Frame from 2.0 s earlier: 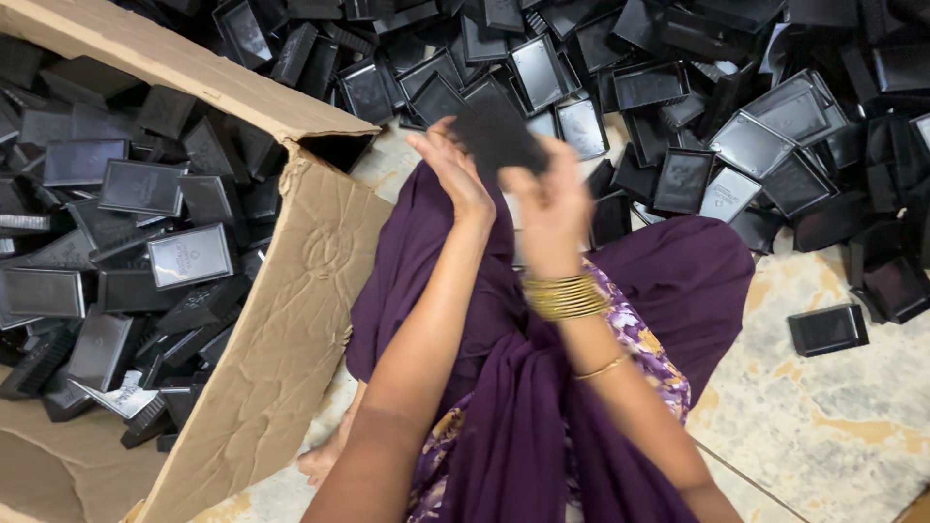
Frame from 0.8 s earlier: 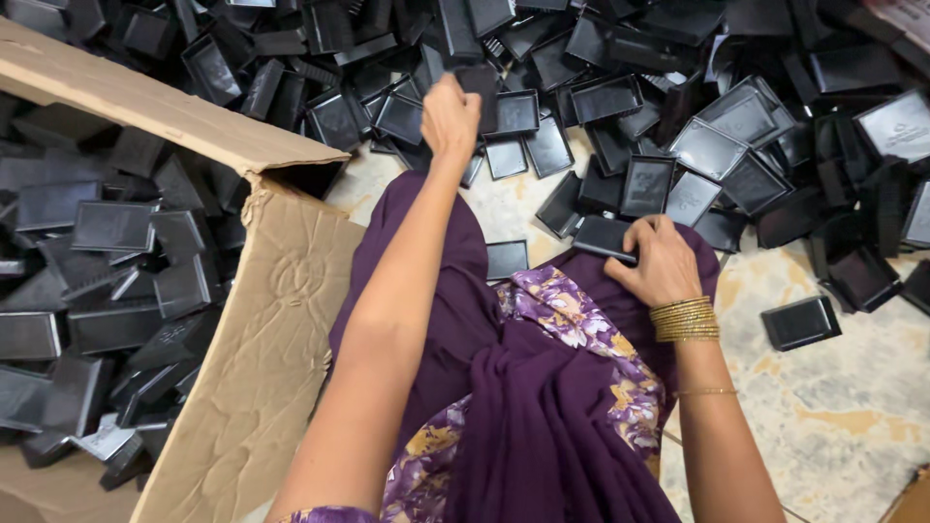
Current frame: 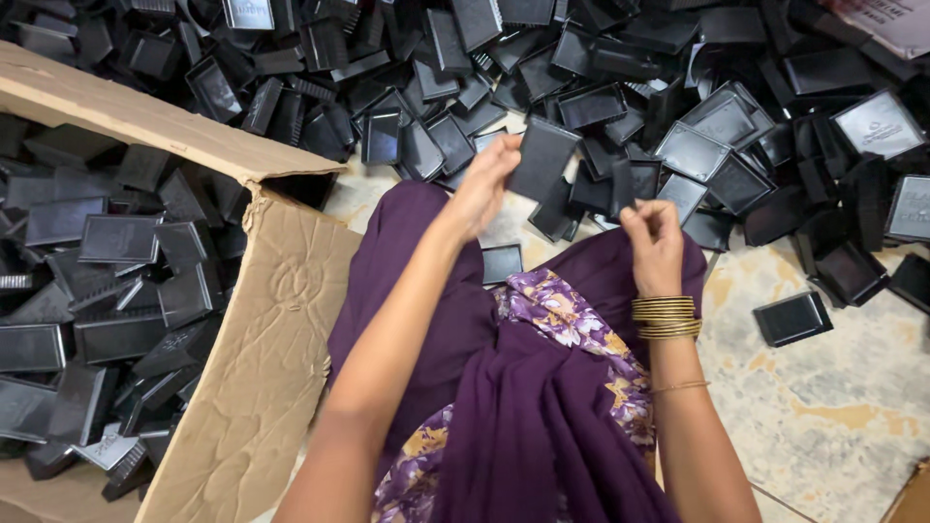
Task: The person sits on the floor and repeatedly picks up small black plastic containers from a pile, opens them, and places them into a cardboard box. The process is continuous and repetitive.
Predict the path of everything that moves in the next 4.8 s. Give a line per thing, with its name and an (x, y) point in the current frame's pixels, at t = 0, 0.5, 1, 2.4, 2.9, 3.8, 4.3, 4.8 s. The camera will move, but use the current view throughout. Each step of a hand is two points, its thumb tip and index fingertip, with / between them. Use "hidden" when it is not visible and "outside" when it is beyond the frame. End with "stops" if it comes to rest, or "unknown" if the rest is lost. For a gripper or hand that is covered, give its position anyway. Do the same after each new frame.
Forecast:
black plastic case half: (625, 186) (546, 186) (516, 216) hidden hidden (79, 290) stops
black plastic case half: (542, 158) (514, 216) (501, 221) hidden hidden hidden hidden hidden
black plastic case half: (792, 320) (792, 320) (792, 320) (792, 320) (775, 300) (484, 184) (506, 196) (512, 193)
black plastic case half: hidden hidden hidden hidden hidden (564, 157) (539, 182) (527, 190)
left hand: (519, 158)/(528, 148) (519, 231)/(508, 183) (469, 191)/(494, 160) (396, 184)/(427, 177) (442, 169)/(459, 172) (453, 152)/(488, 140) (489, 151)/(534, 148) (491, 157)/(524, 145)
right hand: (623, 211)/(637, 209) (531, 225)/(564, 196) (501, 257)/(531, 201) (329, 287)/(336, 191) (735, 296)/(773, 302) (564, 188)/(582, 172) (523, 207)/(547, 198) (502, 220)/(544, 164)

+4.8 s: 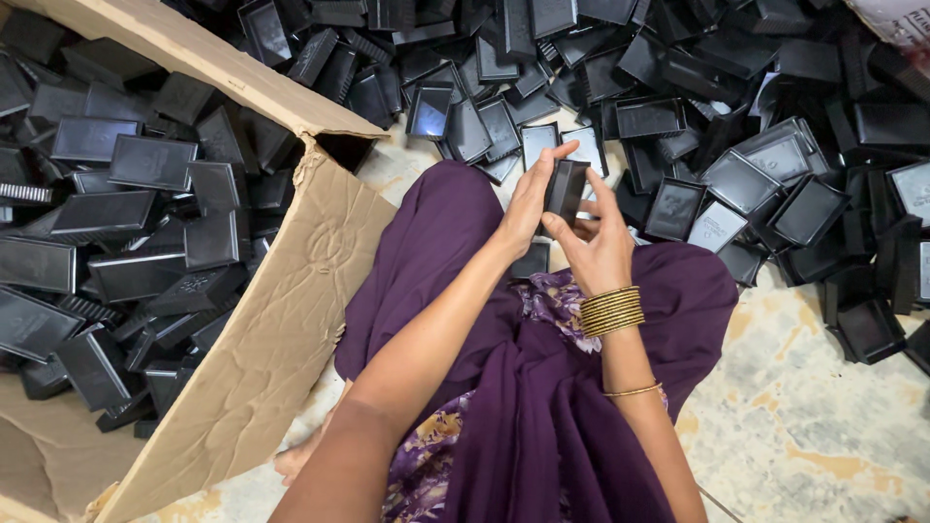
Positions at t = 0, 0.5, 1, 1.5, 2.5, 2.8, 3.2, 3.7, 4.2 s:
black plastic case half: (561, 192) (559, 189) (535, 209) (430, 156) (84, 358) stops
black plastic case half: hidden hidden hidden hidden (485, 153) (484, 156) (496, 158) (500, 155) (528, 167)
black plastic case half: (539, 142) (539, 142) (539, 142) (539, 142) (539, 145) (534, 182) (537, 224) (539, 203) (540, 165)
left hand: (544, 151)/(577, 145) (540, 153)/(575, 140) (500, 142)/(518, 186) (444, 144)/(479, 145) (461, 123)/(471, 102) (446, 128)/(473, 108) (463, 123)/(497, 109) (471, 124)/(504, 109) (508, 134)/(534, 123)
right hand: (544, 218)/(597, 168) (536, 223)/(583, 167) (537, 242)/(552, 212) (466, 207)/(470, 152) (515, 179)/(531, 166) (552, 187)/(558, 190) (537, 242)/(554, 209) (541, 236)/(564, 200) (519, 198)/(551, 151)

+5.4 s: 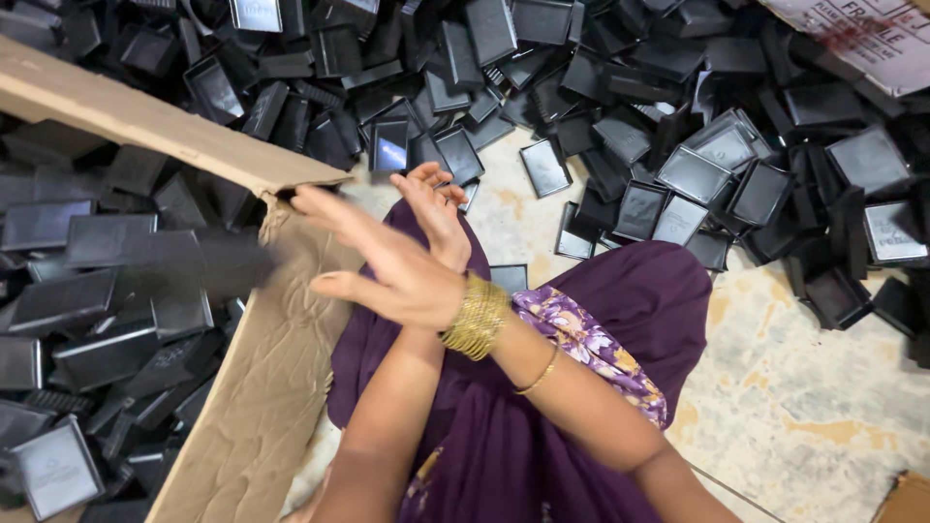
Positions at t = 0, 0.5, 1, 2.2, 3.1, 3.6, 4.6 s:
black plastic case half: (203, 264) (80, 488) stops
black plastic case half: hidden hidden (590, 145) (507, 199) (505, 218) (477, 177) (60, 296)
black plastic case half: hidden hidden hidden (545, 196) (511, 215) hidden hidden
left hand: (396, 160)/(434, 156) (455, 171)/(474, 178) (473, 170)/(488, 177) (482, 159)/(506, 140) (457, 166)/(477, 184) (409, 173)/(456, 172) (437, 152)/(441, 132)
right hand: (344, 288)/(333, 212) (591, 175)/(606, 170) (598, 155)/(620, 147) (532, 226)/(561, 197) (512, 247)/(526, 220) (479, 214)/(493, 181) (502, 295)/(494, 249)

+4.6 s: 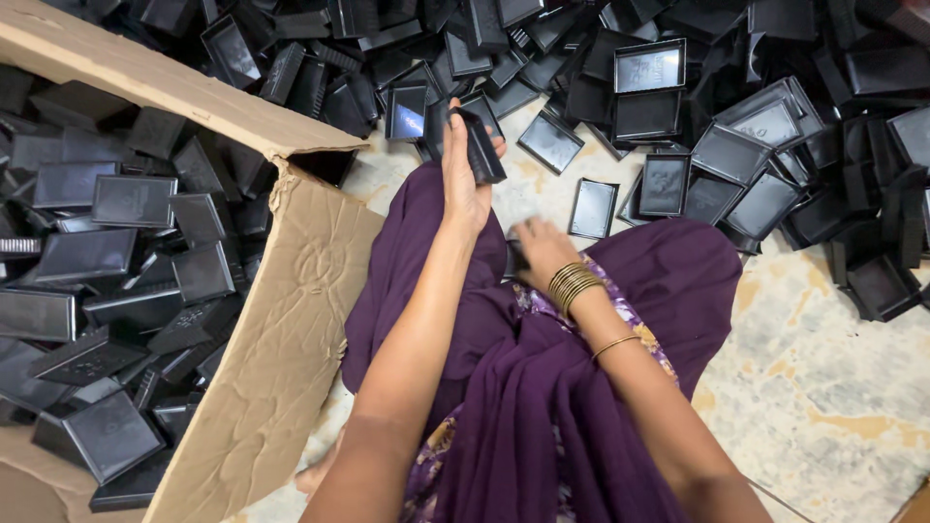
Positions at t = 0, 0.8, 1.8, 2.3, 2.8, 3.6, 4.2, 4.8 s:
black plastic case half: (481, 147) (488, 147) (520, 145) (525, 165) (520, 167) (146, 255) stops
black plastic case half: (516, 257) (534, 179) hidden hidden hidden hidden hidden hidden
left hand: (455, 118)/(460, 98) (459, 117)/(479, 93) (493, 115)/(505, 90) (489, 120)/(511, 124) (450, 127)/(499, 132) (467, 136)/(488, 138) (468, 141)/(487, 142) (486, 139)/(485, 126)
right hand: (518, 270)/(512, 223) (526, 210)/(549, 173) (517, 188)/(533, 141) (537, 187)/(554, 154) (527, 186)/(537, 163) unknown

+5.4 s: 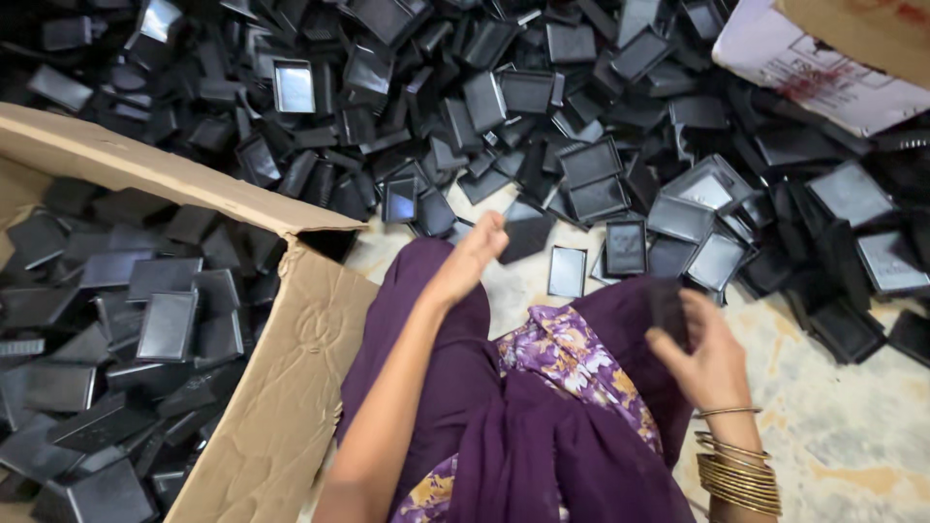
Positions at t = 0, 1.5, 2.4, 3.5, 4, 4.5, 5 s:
black plastic case half: (668, 312) (529, 255) (510, 282) hidden hidden hidden hidden
black plastic case half: (523, 232) (516, 255) hidden hidden hidden hidden hidden
black plastic case half: hidden hidden hidden hidden hidden (508, 255) (456, 237)
left hand: (504, 237)/(503, 234) (498, 240)/(522, 216) (465, 235)/(490, 258) (549, 287)/(546, 276) (564, 303)/(552, 302) (526, 239)/(521, 245) (415, 211)/(441, 190)
right hand: (647, 333)/(682, 293) (507, 287)/(543, 254) (516, 304)/(517, 274) (386, 225)/(371, 225) (408, 243)/(392, 239) (576, 184)/(584, 176) (501, 287)/(504, 267)

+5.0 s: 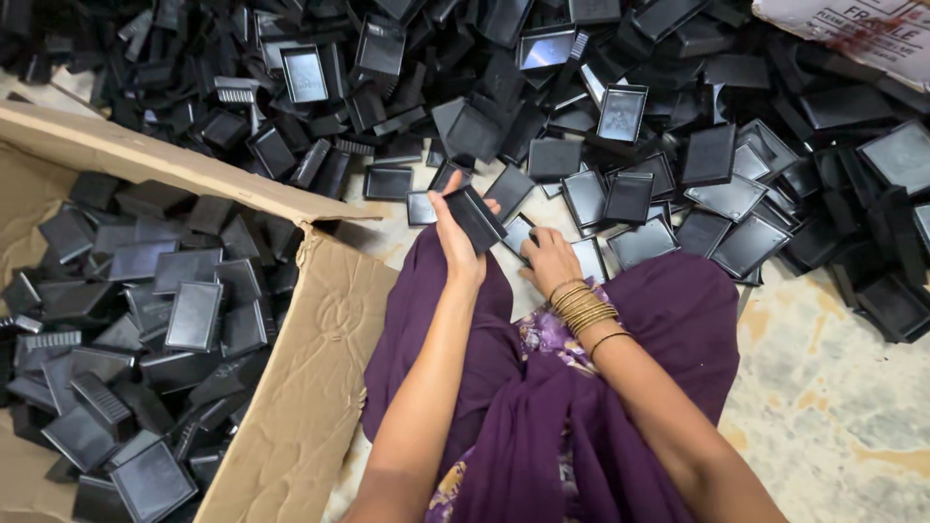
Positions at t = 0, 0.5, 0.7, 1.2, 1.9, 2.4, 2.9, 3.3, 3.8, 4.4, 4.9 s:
black plastic case half: (474, 218) (481, 217) (484, 217) (496, 217) (497, 241) (442, 182) (168, 372) stops
black plastic case half: (520, 237) (534, 227) (531, 227) (507, 213) hidden hidden hidden hidden hidden hidden hidden
black plastic case half: (423, 208) (423, 208) (423, 208) (423, 208) (423, 208) (423, 208) (437, 208) (516, 204) (556, 186) (504, 207) (506, 208)
black plastic case half: hidden hidden hidden hidden hidden hidden hidden hidden (573, 175) (532, 192) (519, 206)
left hand: (431, 194)/(457, 171) (438, 192)/(471, 168) (441, 190)/(474, 167) (466, 187)/(494, 171) (443, 201)/(469, 226) (457, 208)/(490, 193) (397, 226)/(407, 211) (425, 211)/(432, 203) (509, 198)/(541, 196) (477, 187)/(502, 162) (483, 190)/(509, 167)
right hand: (521, 269)/(524, 248) (539, 257)/(560, 236) (531, 253)/(541, 230) (493, 251)/(510, 198) (500, 274)/(506, 239) (453, 243)/(450, 197) (456, 224)/(443, 188) (522, 228)/(534, 193) (558, 209)/(528, 204) (519, 230)/(545, 179) (500, 241)/(529, 183)

